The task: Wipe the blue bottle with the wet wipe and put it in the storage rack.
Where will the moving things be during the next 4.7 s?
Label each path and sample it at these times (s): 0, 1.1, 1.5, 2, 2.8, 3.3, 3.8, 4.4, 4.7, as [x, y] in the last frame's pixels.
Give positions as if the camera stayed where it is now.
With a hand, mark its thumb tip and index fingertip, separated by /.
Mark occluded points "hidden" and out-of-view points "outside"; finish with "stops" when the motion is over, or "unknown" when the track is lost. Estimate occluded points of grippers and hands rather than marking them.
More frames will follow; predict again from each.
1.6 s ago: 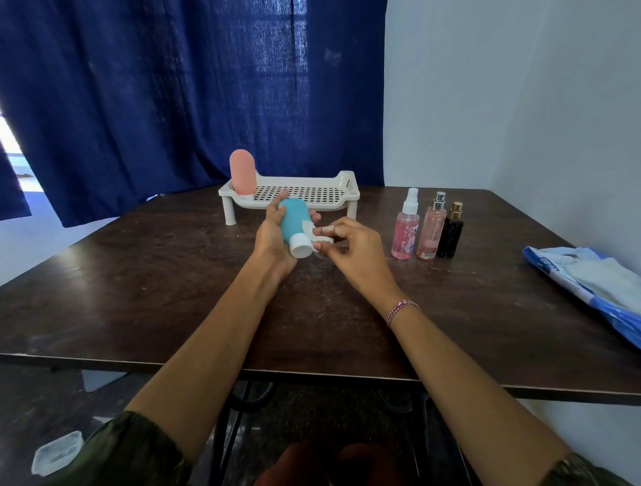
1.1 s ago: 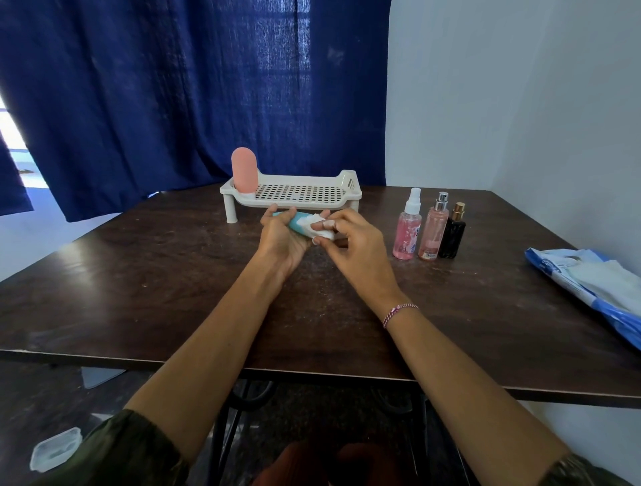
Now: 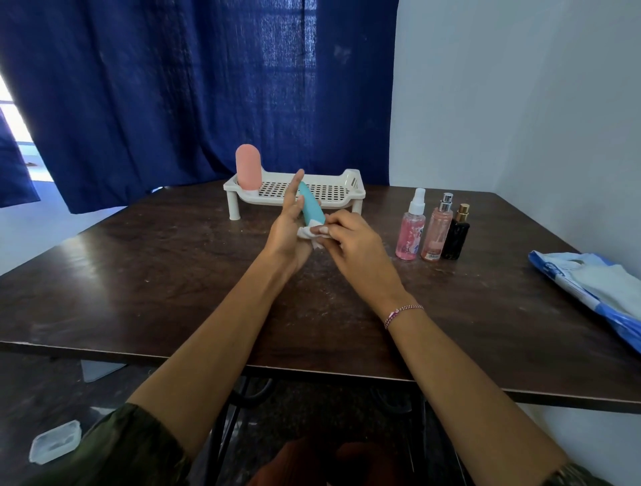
blue squeeze bottle: [311, 208] [340, 219] [341, 216] [335, 232] [319, 205] [310, 202] [306, 197] [276, 162] [277, 170]
white wet wipe: [311, 233] [351, 208] [360, 207] [347, 216] [358, 231] [323, 255] stops
left hand: [304, 196]/[307, 173] [350, 237]/[333, 200] [351, 241]/[336, 196] [345, 253]/[340, 220] [332, 227]/[304, 183] [327, 222]/[295, 184] [315, 217]/[292, 188] [271, 176]/[261, 161] [268, 182]/[262, 171]
right hand: [321, 239]/[321, 230] [356, 216]/[359, 204] [368, 209]/[372, 198] [351, 223]/[352, 220] [349, 242]/[351, 228] [342, 244]/[338, 227] [314, 208]/[323, 200] [284, 169]/[291, 163] [285, 177]/[292, 173]

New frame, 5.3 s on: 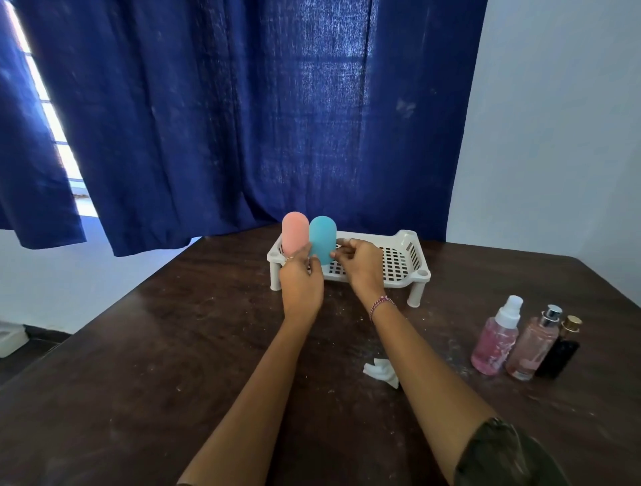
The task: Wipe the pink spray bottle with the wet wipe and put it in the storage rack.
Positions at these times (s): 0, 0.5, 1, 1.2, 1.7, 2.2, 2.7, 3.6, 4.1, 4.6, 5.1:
white wet wipe: [382, 372] [382, 372] [382, 372] [382, 372] [382, 372] [382, 372] [389, 374] [413, 313] [402, 320] [411, 326] [408, 332]
pink spray bottle with white nozzle: [497, 339] [497, 339] [497, 339] [497, 339] [501, 347] [422, 332] [400, 320] [397, 331] [396, 335] [401, 340] [404, 338]
left hand: [313, 256]/[307, 246] [347, 264]/[336, 248] [458, 300]/[453, 275] [481, 300]/[478, 277] [495, 324]/[490, 306] [417, 308]/[421, 286] [402, 300]/[396, 280] [398, 298]/[396, 273] [399, 296]/[395, 276] [406, 298]/[407, 284] [410, 300]/[402, 288]
right hand: [333, 251]/[342, 239] [374, 248]/[371, 250] [490, 261]/[470, 281] [526, 285]/[511, 268] [507, 304]/[498, 293] [435, 301]/[432, 285] [390, 388]/[386, 360] [421, 317]/[422, 296] [408, 326]/[405, 305] [417, 330]/[416, 312] [414, 336]/[413, 314]

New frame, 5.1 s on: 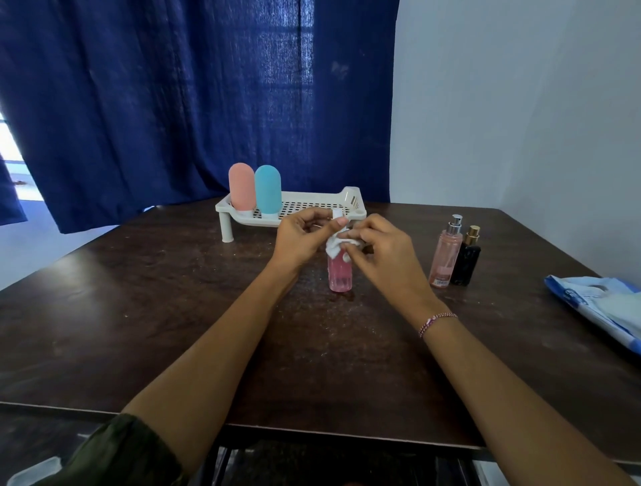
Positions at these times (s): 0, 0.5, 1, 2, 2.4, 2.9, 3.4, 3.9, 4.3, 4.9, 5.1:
white wet wipe: [339, 245] [335, 248] [338, 248] [333, 275] [338, 288] [338, 283] [337, 272] [344, 283] [343, 273] [338, 266] [334, 273]
pink spray bottle with white nozzle: [340, 259] [338, 260] [340, 260] [331, 251] [331, 251] [331, 251] [330, 252] [330, 252] [329, 252] [326, 252] [323, 252]
left hand: [341, 222]/[336, 216] [339, 221]/[332, 219] [341, 221]/[333, 219] [327, 214]/[319, 217] [327, 214]/[320, 217] [327, 213]/[319, 216] [325, 213]/[317, 215] [325, 212]/[317, 213] [325, 215]/[319, 215] [323, 214]/[323, 215] [317, 214]/[320, 213]
right hand: [344, 249]/[343, 231] [342, 258]/[337, 239] [344, 251]/[340, 235] [339, 272]/[332, 259] [341, 286]/[333, 275] [340, 282]/[342, 271] [339, 272]/[337, 262] [343, 282]/[340, 272] [341, 274]/[343, 253] [337, 271]/[338, 253] [339, 274]/[331, 261]

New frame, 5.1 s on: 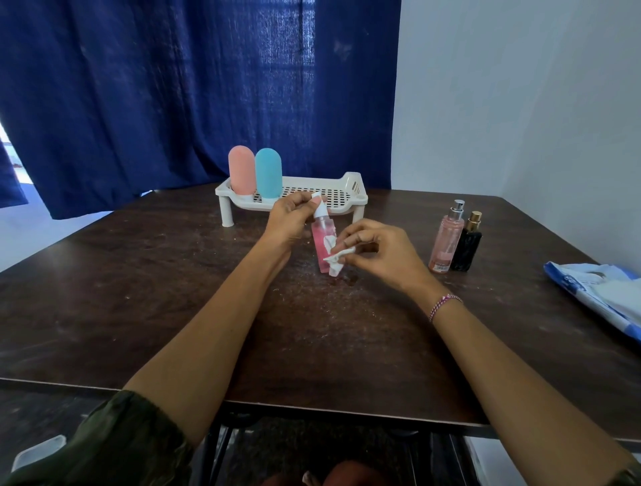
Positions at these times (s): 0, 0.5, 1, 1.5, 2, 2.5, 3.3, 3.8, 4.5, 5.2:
white wet wipe: [335, 256] [348, 229] [349, 232] [342, 239] [337, 269] [348, 274] [340, 278] [348, 226] [337, 265] [356, 231]
pink spray bottle with white nozzle: [324, 236] [341, 241] [341, 246] [339, 242] [330, 236] [333, 239] [335, 238] [341, 242] [337, 236] [343, 245]
left hand: [318, 199]/[321, 197] [333, 202]/[344, 199] [338, 205]/[352, 200] [333, 203]/[345, 189] [334, 208]/[331, 186] [338, 209]/[327, 200] [336, 210]/[336, 200] [347, 215]/[353, 199] [336, 208]/[347, 196] [344, 214]/[358, 199]
right hand: [340, 259]/[332, 245] [354, 230]/[352, 211] [357, 233]/[350, 219] [346, 242]/[339, 220] [338, 273]/[327, 257] [349, 274]/[337, 262] [342, 282]/[331, 268] [351, 233]/[349, 215] [340, 266]/[334, 252] [360, 231]/[357, 221]

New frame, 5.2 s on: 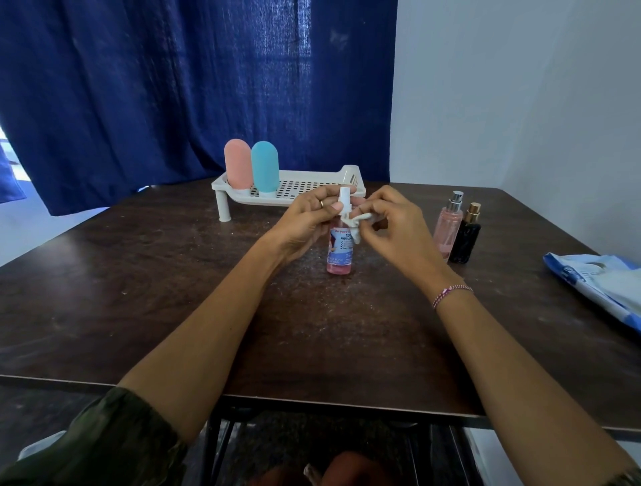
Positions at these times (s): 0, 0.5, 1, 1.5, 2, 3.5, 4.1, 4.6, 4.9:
white wet wipe: [354, 223] [338, 233] [332, 265] [336, 230] [330, 267] [339, 219] [348, 224] [331, 270] [336, 226]
pink spray bottle with white nozzle: [340, 238] [335, 236] [329, 231] [332, 236] [326, 230] [334, 239] [331, 236] stops
left hand: [342, 206]/[356, 191] [336, 202]/[351, 187] [329, 195]/[343, 189] [336, 198]/[350, 191] [325, 195]/[342, 188] [340, 200]/[352, 190] [331, 198]/[343, 187] [327, 198]/[342, 184] [333, 200]/[347, 186]
right hand: [358, 223]/[355, 213] [342, 238]/[336, 223] [334, 267]/[326, 252] [339, 236]/[335, 221] [333, 267]/[325, 252] [343, 223]/[341, 207] [351, 221]/[348, 209] [335, 269]/[328, 255] [342, 229]/[339, 214]

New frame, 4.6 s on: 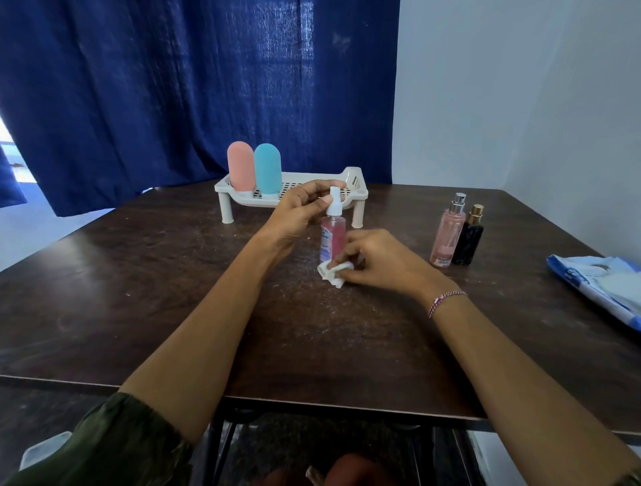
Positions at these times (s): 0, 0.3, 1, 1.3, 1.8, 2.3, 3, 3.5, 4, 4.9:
white wet wipe: [334, 272] [338, 228] [345, 226] [339, 221] [348, 229] [351, 228] [335, 240] [341, 251] [344, 227] [348, 212]
pink spray bottle with white nozzle: [334, 233] [332, 236] [329, 235] [327, 237] [330, 237] [332, 235] [330, 232] [323, 218] [319, 210] [325, 197]
left hand: [330, 200]/[344, 186] [335, 202]/[350, 188] [340, 198]/[342, 186] [341, 201]/[342, 189] [341, 202]/[343, 188] [341, 203]/[349, 189] [341, 202]/[343, 191] [310, 185]/[317, 188] [308, 193]/[311, 197] [317, 182]/[326, 188]
right hand: [337, 271]/[331, 257] [344, 231]/[342, 216] [348, 230]/[343, 211] [344, 232]/[336, 215] [354, 226]/[346, 215] [356, 226]/[351, 215] [338, 247]/[332, 230] [343, 249]/[336, 240] [342, 230]/[346, 215] [350, 218]/[354, 203]

